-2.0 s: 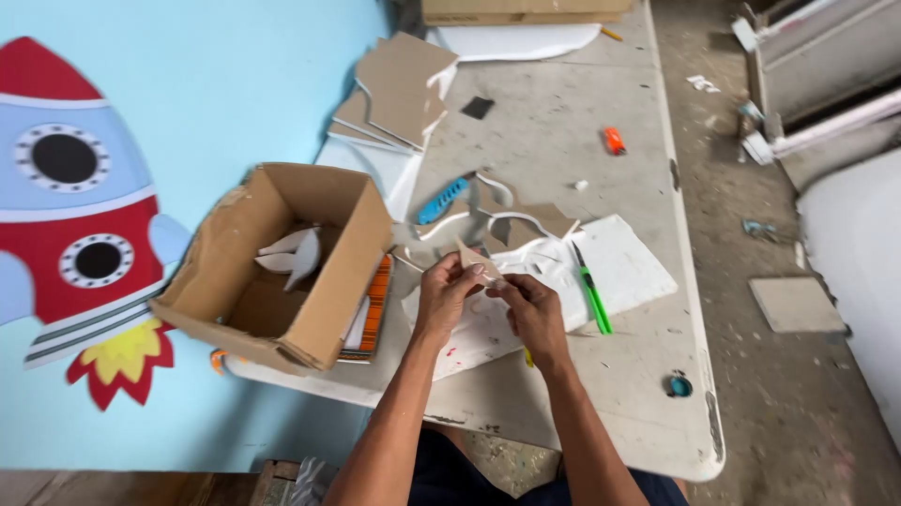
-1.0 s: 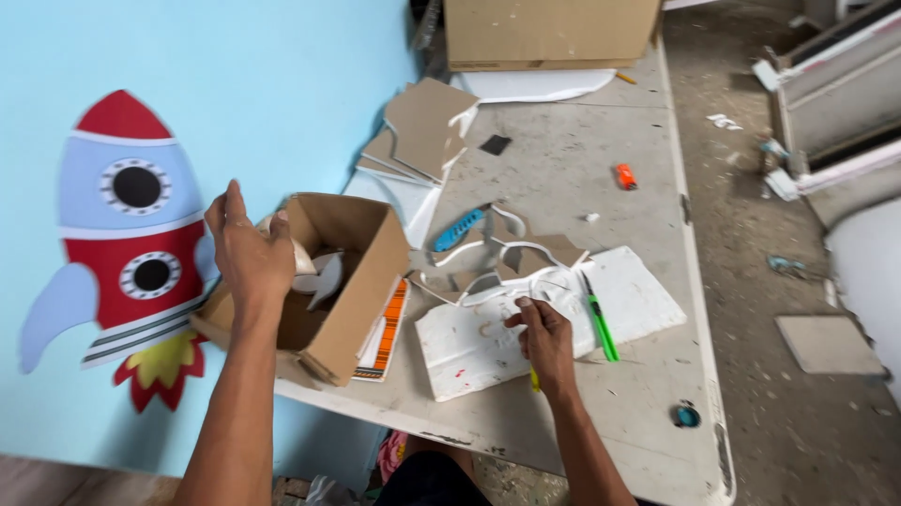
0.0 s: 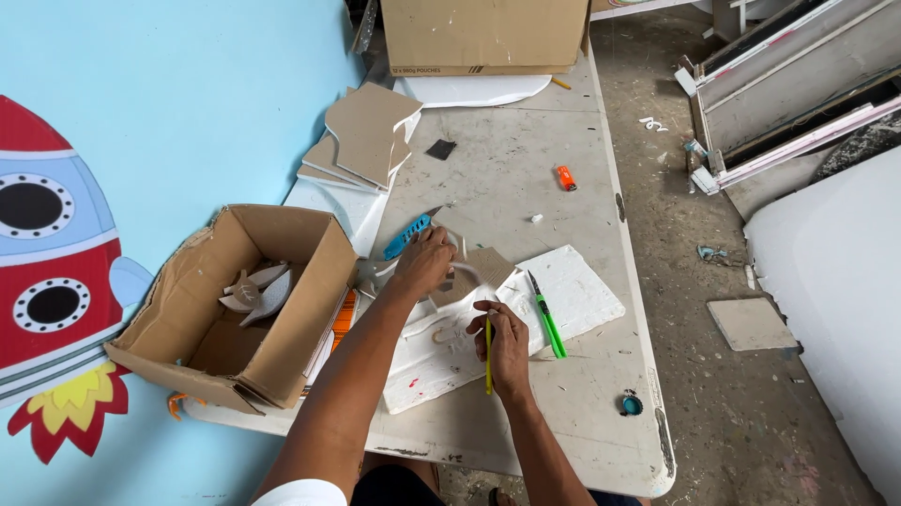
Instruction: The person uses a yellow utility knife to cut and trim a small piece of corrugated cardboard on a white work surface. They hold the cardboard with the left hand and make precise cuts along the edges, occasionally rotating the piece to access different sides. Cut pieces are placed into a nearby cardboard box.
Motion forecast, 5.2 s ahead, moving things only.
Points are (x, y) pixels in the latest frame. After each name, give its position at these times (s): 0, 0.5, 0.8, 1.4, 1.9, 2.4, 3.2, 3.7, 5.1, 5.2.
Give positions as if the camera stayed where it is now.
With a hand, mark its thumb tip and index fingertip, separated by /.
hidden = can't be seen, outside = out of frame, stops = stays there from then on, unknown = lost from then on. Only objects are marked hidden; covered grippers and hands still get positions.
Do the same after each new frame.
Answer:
yellow utility knife: (489, 344) (488, 344) (488, 332) (505, 306) (489, 308) (512, 281) (485, 278) (485, 276) (484, 284) (487, 292)
cardboard sheet with cutouts: (467, 273) (457, 271) (458, 269) (451, 275) (455, 276) (462, 276) (459, 291) stops
left hand: (450, 267)/(451, 259) (461, 285)/(427, 276) (438, 276)/(428, 270) (440, 298)/(438, 271) (444, 279)/(441, 272) (465, 276)/(460, 278) (461, 282)/(459, 267) stops
right hand: (493, 313)/(475, 306) (492, 312)/(475, 303) (493, 307)/(479, 295) (483, 291)/(505, 282) (482, 309)/(485, 278) (512, 281)/(514, 250) (495, 293)/(490, 281) (493, 291)/(489, 280) (494, 299)/(494, 301) (498, 308)/(497, 308)

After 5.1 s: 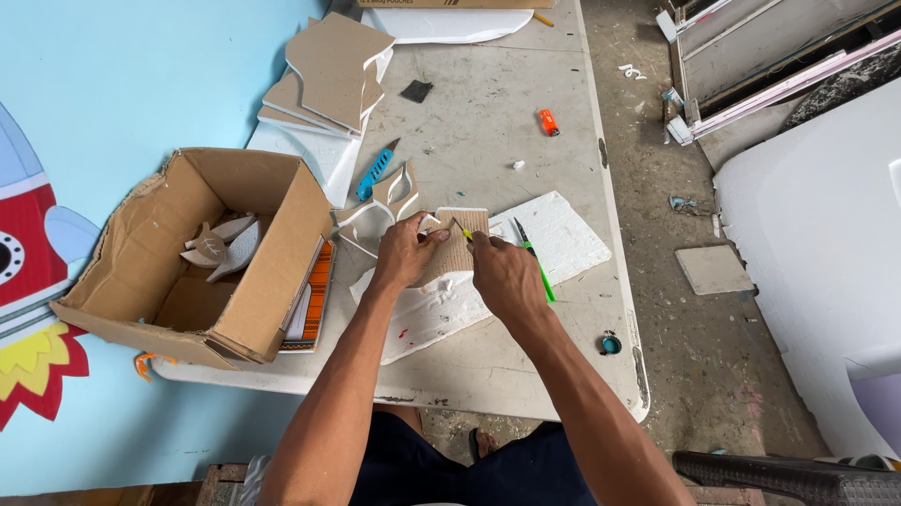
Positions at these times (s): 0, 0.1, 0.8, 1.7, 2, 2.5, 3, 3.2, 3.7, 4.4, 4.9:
yellow utility knife: (467, 235) (471, 242) (467, 246) (466, 263) (466, 246) (465, 242) (463, 243) (459, 244) (458, 254) (451, 258) (446, 259)
cardboard sheet with cutouts: (448, 243) (449, 244) (458, 238) (451, 237) (447, 223) (448, 221) (448, 222) (443, 222) (436, 222) (425, 219) (389, 221)
left hand: (442, 230)/(437, 223) (441, 230)/(436, 223) (442, 230)/(435, 221) (441, 231)/(432, 221) (440, 234)/(426, 221) (446, 239)/(432, 229) (448, 237)/(435, 236) (452, 236)/(436, 240) (446, 238)/(431, 238) (431, 240)/(420, 244) (436, 243)/(419, 246)
right hand: (478, 249)/(478, 251) (482, 259)/(480, 259) (475, 262)/(473, 260) (472, 281)/(471, 280) (469, 263)/(469, 255) (469, 258)/(469, 247) (467, 259)/(467, 248) (465, 262)/(464, 249) (464, 273)/(463, 260) (456, 274)/(456, 265) (453, 273)/(454, 264)

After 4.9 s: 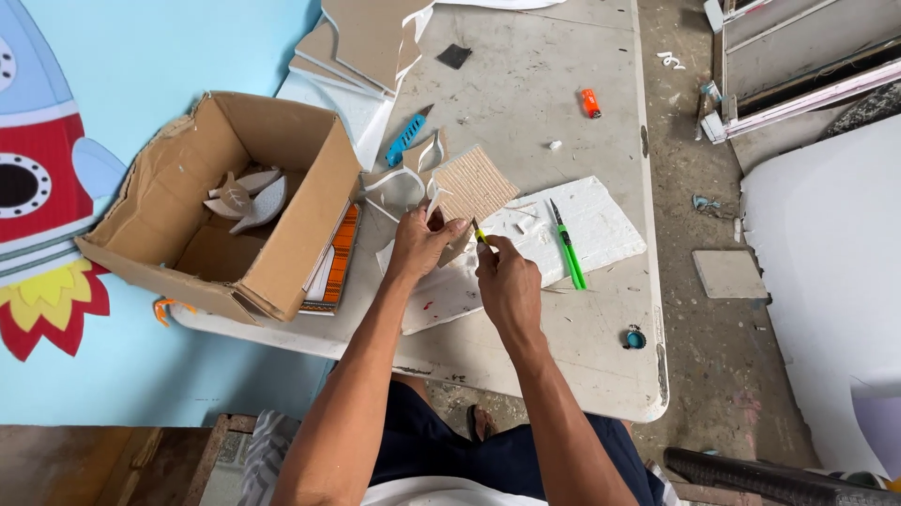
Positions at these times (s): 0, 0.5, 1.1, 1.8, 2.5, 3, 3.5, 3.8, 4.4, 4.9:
yellow utility knife: (480, 236) (472, 238) (477, 251) (475, 252) (471, 251) (525, 237) (474, 236) (469, 222) (507, 218) (520, 197)
cardboard sheet with cutouts: (460, 190) (453, 186) (454, 188) (456, 186) (460, 186) (435, 180) stops
left hand: (471, 218)/(451, 219) (462, 219)/(450, 225) (462, 220)/(447, 228) (462, 219)/(447, 229) (458, 221)/(443, 232) (441, 195)/(436, 209) (438, 205)/(438, 213) (438, 207)/(436, 213) (445, 195)/(425, 199) (426, 192)/(413, 195)
right hand: (487, 251)/(487, 241) (482, 257)/(478, 247) (491, 269)/(486, 260) (486, 272)/(483, 265) (474, 265)/(474, 258) (530, 253)/(526, 243) (474, 257)/(478, 242) (471, 243)/(470, 234) (492, 229)/(486, 232) (524, 204)/(517, 197)

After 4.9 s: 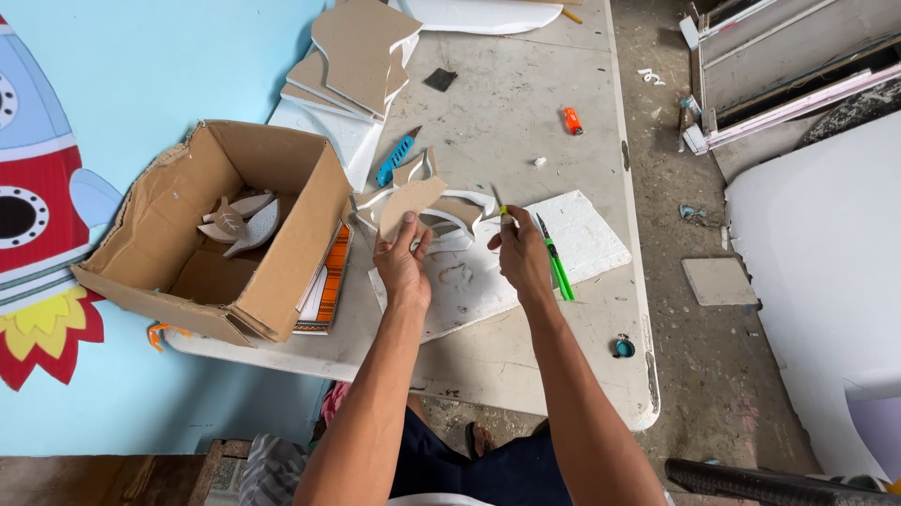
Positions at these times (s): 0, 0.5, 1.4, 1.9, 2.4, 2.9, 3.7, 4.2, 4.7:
yellow utility knife: (504, 214) (513, 195) (489, 224) (469, 239) (462, 237) (464, 242) (473, 237) stops
curved corrugated cardboard piece: (410, 205) (468, 229) (454, 247) (455, 247) (452, 241) (454, 245) stops
left hand: (413, 211)/(401, 214) (450, 227)/(460, 230) (456, 234)/(454, 226) stops
right hand: (508, 221)/(502, 214) (498, 207)/(501, 214) (496, 240)/(495, 223) (477, 266)/(475, 243) (464, 262)/(465, 244) (474, 264)/(470, 251) (484, 257)/(479, 247) stops

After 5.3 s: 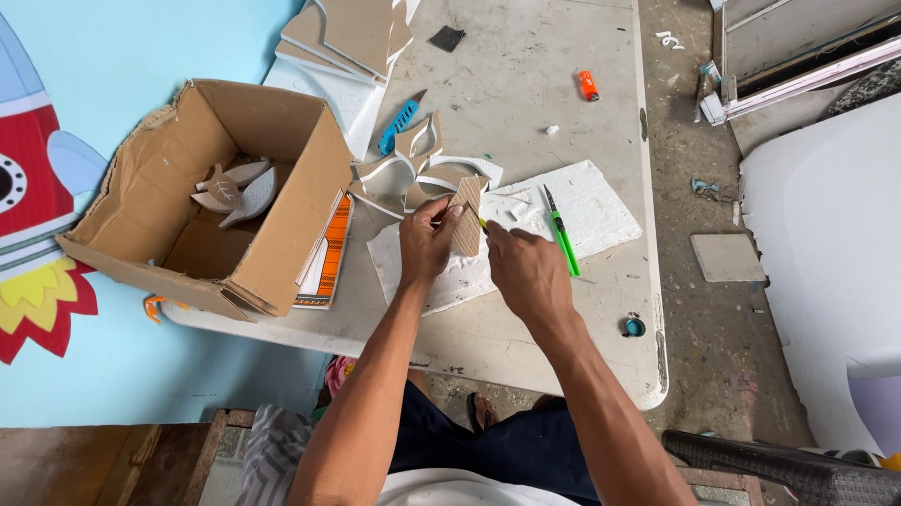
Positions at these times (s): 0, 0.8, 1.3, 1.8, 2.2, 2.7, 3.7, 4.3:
yellow utility knife: (483, 222) (486, 221) (483, 225) (487, 226) (484, 242) (484, 244) (476, 246) (477, 255)
curved corrugated cardboard piece: (466, 215) (470, 209) (469, 209) (471, 205) (466, 202) (464, 201) (462, 195) (449, 194)
left hand: (460, 207)/(459, 198) (469, 215)/(466, 210) (467, 216)/(463, 212) (474, 222)/(463, 206) (465, 219)/(456, 207) (465, 218)/(455, 207) (460, 212)/(451, 198) (455, 206)/(441, 192)
right hand: (497, 243)/(487, 232) (496, 237)/(487, 225) (494, 247)/(486, 232) (494, 247)/(494, 234) (493, 263)/(491, 253) (493, 264)/(489, 251) (484, 265)/(480, 254) (484, 276)/(482, 267)

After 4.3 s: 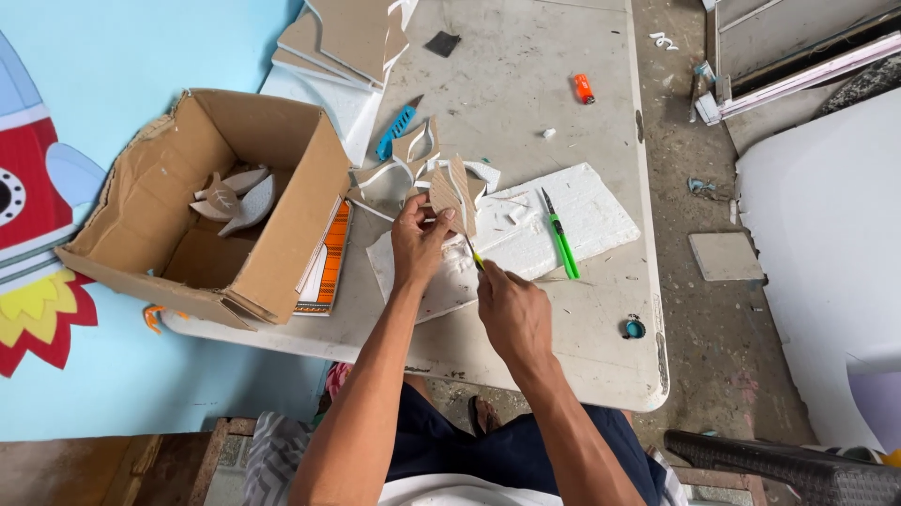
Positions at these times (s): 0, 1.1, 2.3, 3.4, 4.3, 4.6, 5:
yellow utility knife: (477, 259) (489, 181) (491, 210) (477, 211) (472, 217) (471, 219) (466, 224)
curved corrugated cardboard piece: (448, 198) (474, 222) (467, 218) (463, 218) (460, 216) stops
left hand: (454, 211)/(440, 197) (471, 218)/(469, 209) (461, 215)/(454, 207) (459, 216)/(455, 207) (456, 214)/(452, 205) (455, 213)/(448, 205) (446, 211)/(442, 203)
right hand: (485, 280)/(482, 271) (483, 203)/(486, 193) (496, 220)/(492, 217) (485, 220)/(486, 226) (478, 225)/(479, 232) (476, 228)/(477, 236) (475, 236)/(474, 245)

